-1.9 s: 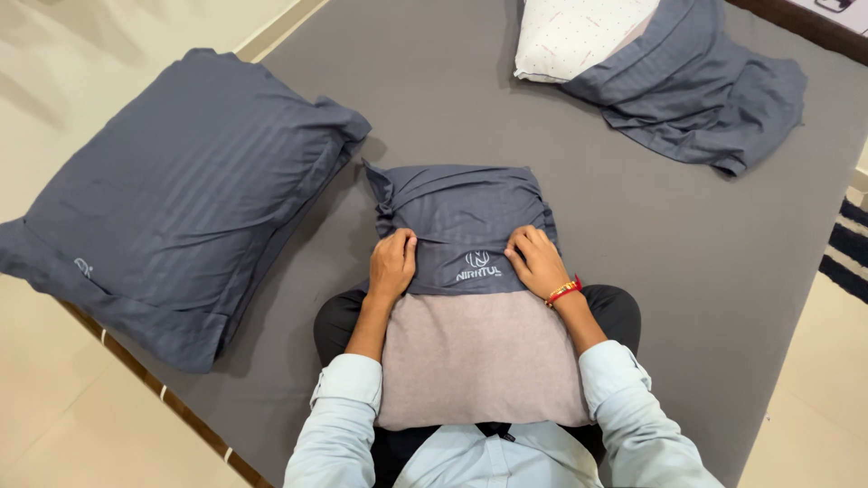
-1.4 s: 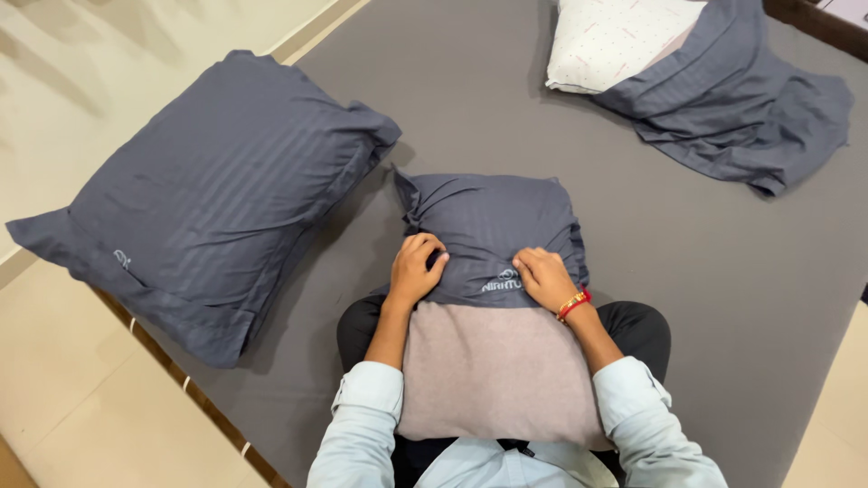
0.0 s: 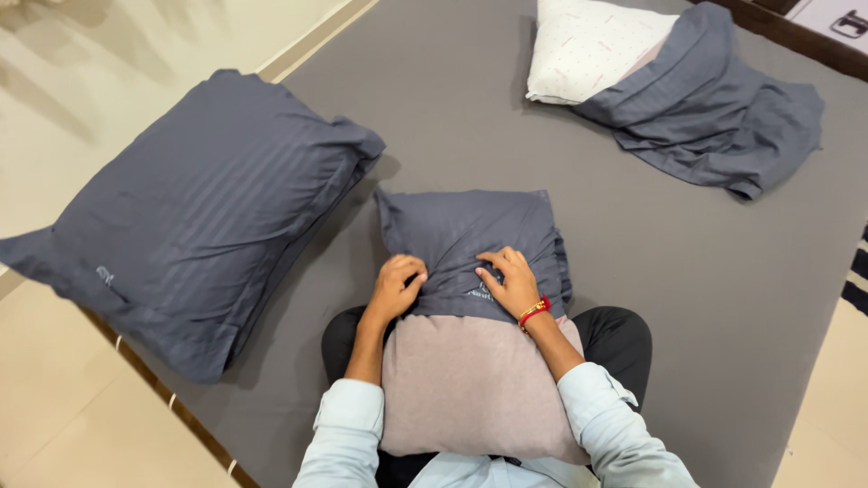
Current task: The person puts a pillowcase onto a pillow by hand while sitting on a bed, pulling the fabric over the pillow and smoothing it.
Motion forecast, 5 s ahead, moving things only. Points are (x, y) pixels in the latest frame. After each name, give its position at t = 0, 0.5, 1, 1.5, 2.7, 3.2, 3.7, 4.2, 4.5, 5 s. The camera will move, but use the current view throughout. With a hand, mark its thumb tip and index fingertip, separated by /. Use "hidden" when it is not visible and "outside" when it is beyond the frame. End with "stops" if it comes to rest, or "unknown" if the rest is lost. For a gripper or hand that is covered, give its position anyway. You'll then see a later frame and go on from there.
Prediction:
dark grey pillowcase with white logo: (468, 252) (472, 252) (469, 253) (481, 254) (476, 238) (482, 250) (485, 246) stops
dusty pink pillow: (477, 377) (482, 378) (482, 383) (488, 381) (496, 344) (499, 350) (495, 352) (501, 352) (513, 342) (508, 341)
left hand: (424, 275)/(422, 273) (435, 261)/(434, 259) (440, 278)/(431, 279) (468, 273)/(465, 271) (442, 156)/(437, 159) (503, 179)/(498, 179) (518, 157)/(517, 157) (536, 166)/(529, 166) (557, 178)/(556, 175) (534, 202)/(528, 187)
right hand: (477, 271)/(479, 259) (487, 268)/(490, 269) (484, 278)/(485, 280) (546, 242)/(554, 231) (537, 200)/(539, 198) (524, 209)/(528, 207) (540, 188)/(525, 196) (548, 185)/(542, 186) (543, 187)/(550, 171) (554, 208)/(553, 205)

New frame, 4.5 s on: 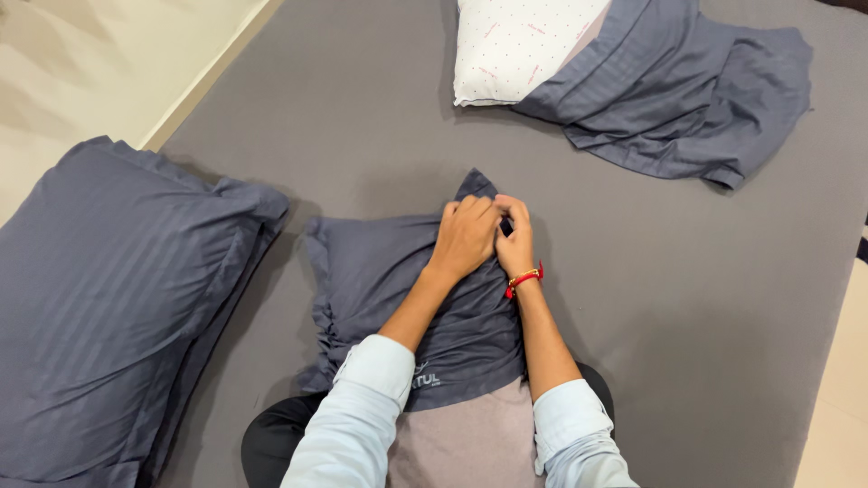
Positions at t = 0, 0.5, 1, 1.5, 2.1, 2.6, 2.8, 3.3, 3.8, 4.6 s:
dark grey pillowcase with white logo: (434, 309) (425, 312) (422, 317) (435, 304) (435, 306) (427, 310) (423, 308) (426, 299) (412, 308) (423, 308)
dusty pink pillow: (461, 436) (453, 440) (452, 439) (453, 432) (449, 430) (439, 430) stops
left hand: (498, 222)/(496, 217) (473, 255)/(463, 237) (462, 269)/(456, 271) (446, 218)/(440, 210) (446, 202)/(443, 210) (419, 225)/(409, 230) (395, 228)/(393, 230) (368, 238)/(365, 234) (345, 261)/(345, 258) (377, 278)/(371, 280)
right hand: (489, 222)/(495, 204) (502, 254)/(500, 250) (482, 242)/(489, 238) (486, 243)/(487, 240) (483, 233)/(484, 231) (479, 247)/(479, 243) (481, 257)/(485, 255) (490, 253)/(489, 243) (453, 269)/(457, 269) (461, 260)/(471, 247)

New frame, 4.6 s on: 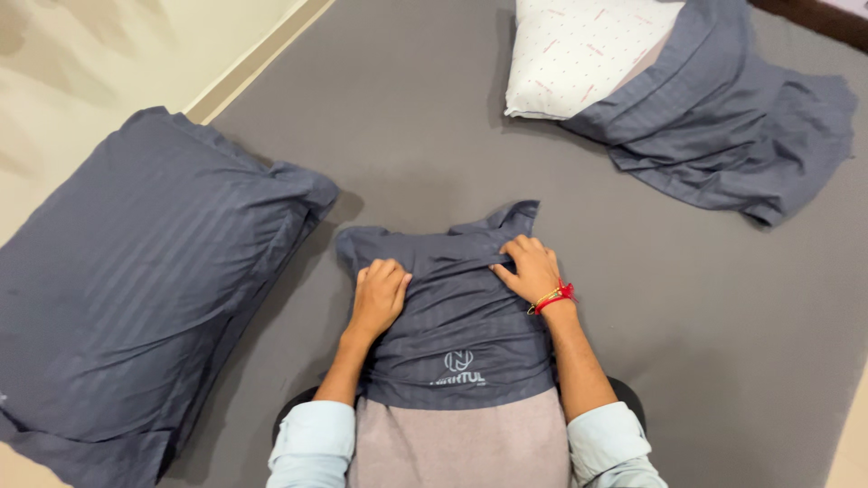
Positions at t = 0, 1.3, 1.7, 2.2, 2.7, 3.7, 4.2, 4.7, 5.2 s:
dark grey pillowcase with white logo: (453, 312) (453, 316) (454, 319) (437, 285) (438, 293) (439, 299) (441, 298) (440, 297) (433, 294)
dusty pink pillow: (458, 441) (465, 444) (464, 442) (465, 415) (469, 418) (471, 421) (471, 426) (468, 426) (472, 419)
left hand: (411, 279)/(405, 280) (452, 240)/(438, 229) (461, 247)/(452, 235) (432, 210)/(422, 205) (481, 256)/(478, 249) (485, 259)/(475, 254) (486, 259)/(483, 254) (489, 253)/(482, 251) (493, 227)/(491, 227)
right hand: (493, 268)/(504, 256) (515, 276)/(528, 255) (520, 260)/(529, 265) (507, 272)/(519, 279) (510, 271)/(511, 260) (495, 260)/(501, 241) (495, 255)/(495, 250) (500, 247)/(508, 232) (508, 244)/(512, 233)

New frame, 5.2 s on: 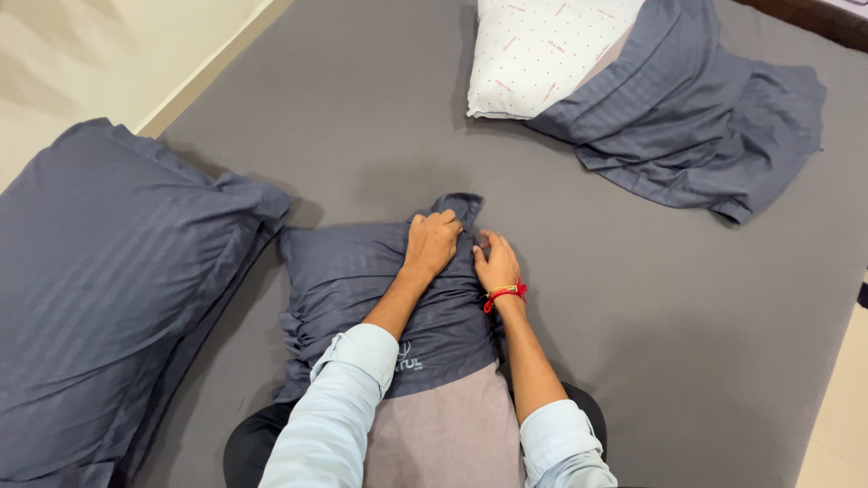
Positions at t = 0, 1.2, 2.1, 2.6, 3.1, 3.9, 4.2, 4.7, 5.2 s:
dusty pink pillow: (441, 428) (441, 429) (440, 433) (438, 438) (424, 441) (415, 455) (424, 454) (427, 442) (436, 437)
left hand: (460, 230)/(458, 230) (448, 244)/(443, 240) (444, 251)/(433, 243) (425, 253)/(417, 236) (372, 267)/(360, 246) (319, 303)/(319, 304) (322, 297)/(316, 295) (324, 296)/(317, 278) (323, 304)/(323, 301)
right hand: (477, 247)/(480, 235) (462, 255)/(461, 250) (467, 257)/(466, 252) (457, 259)/(473, 249) (479, 287)/(485, 286) (444, 287)/(449, 287) (446, 286)/(456, 287) (484, 257)/(488, 256) (489, 285)/(495, 276)

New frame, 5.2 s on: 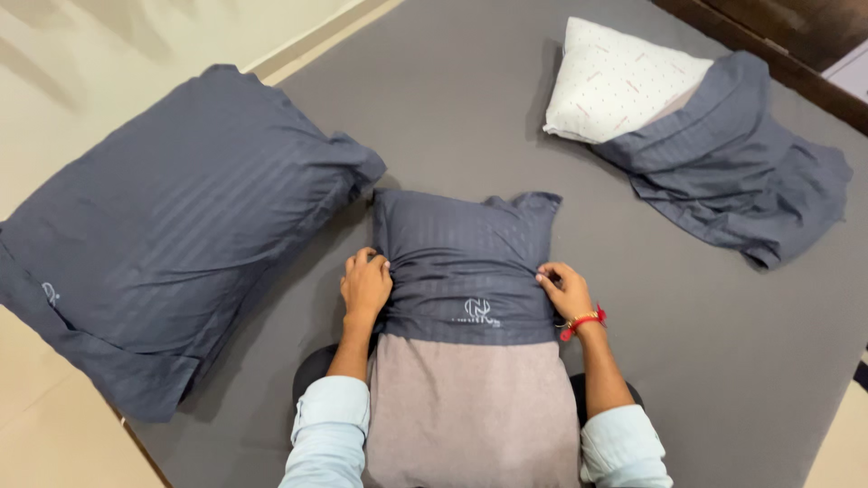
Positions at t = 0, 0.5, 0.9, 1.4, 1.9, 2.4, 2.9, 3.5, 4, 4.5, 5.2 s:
left hand: (387, 265)/(386, 263) (419, 259)/(414, 243) (458, 280)/(458, 278) (498, 252)/(495, 240) (474, 257)/(466, 249) (444, 257)/(443, 258) (419, 249)/(418, 247) (410, 263)/(411, 264) (409, 278)/(408, 275) (406, 275)/(404, 273) (419, 275)/(413, 273)
right hand: (539, 276)/(545, 271) (533, 269)/(538, 262) (525, 261)/(527, 260) (520, 271)/(525, 253) (515, 268)/(515, 269) (521, 260)/(523, 261) (514, 269)/(522, 270) (518, 272)/(522, 275) (517, 266)/(522, 266) (499, 278)/(501, 269) (500, 278)/(504, 281)

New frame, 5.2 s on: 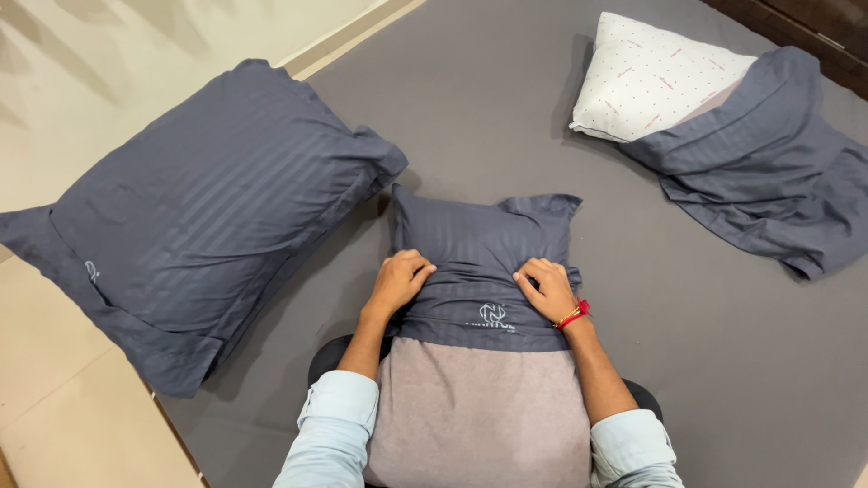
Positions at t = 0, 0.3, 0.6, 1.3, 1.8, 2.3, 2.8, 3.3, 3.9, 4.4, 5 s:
dark grey pillowcase with white logo: (483, 271) (480, 274) (477, 273) (478, 274) (482, 269) (472, 273) (469, 276) (464, 275) (470, 275) stops
dusty pink pillow: (480, 409) (478, 410) (476, 409) (466, 409) (465, 413) (450, 415) (452, 411) (458, 414) (473, 418) (489, 418) (481, 419)
left hand: (435, 270)/(430, 268) (429, 272)/(425, 272) (427, 273)/(424, 272) (423, 257)/(416, 258) (429, 248)/(418, 252) (425, 246)/(424, 241) (424, 240)/(410, 236) (427, 245)/(408, 237) (419, 250)/(393, 215) (504, 274)/(496, 230) (518, 270)/(496, 235)
right hand: (516, 276)/(521, 280) (515, 275)/(520, 278) (514, 277)/(520, 279) (422, 297)/(434, 281) (403, 298)/(398, 281) (397, 318)/(394, 315) (433, 317)/(437, 289) (479, 324)/(494, 310) (531, 316)/(534, 305) (541, 326)/(547, 317) (540, 316)/(551, 317)

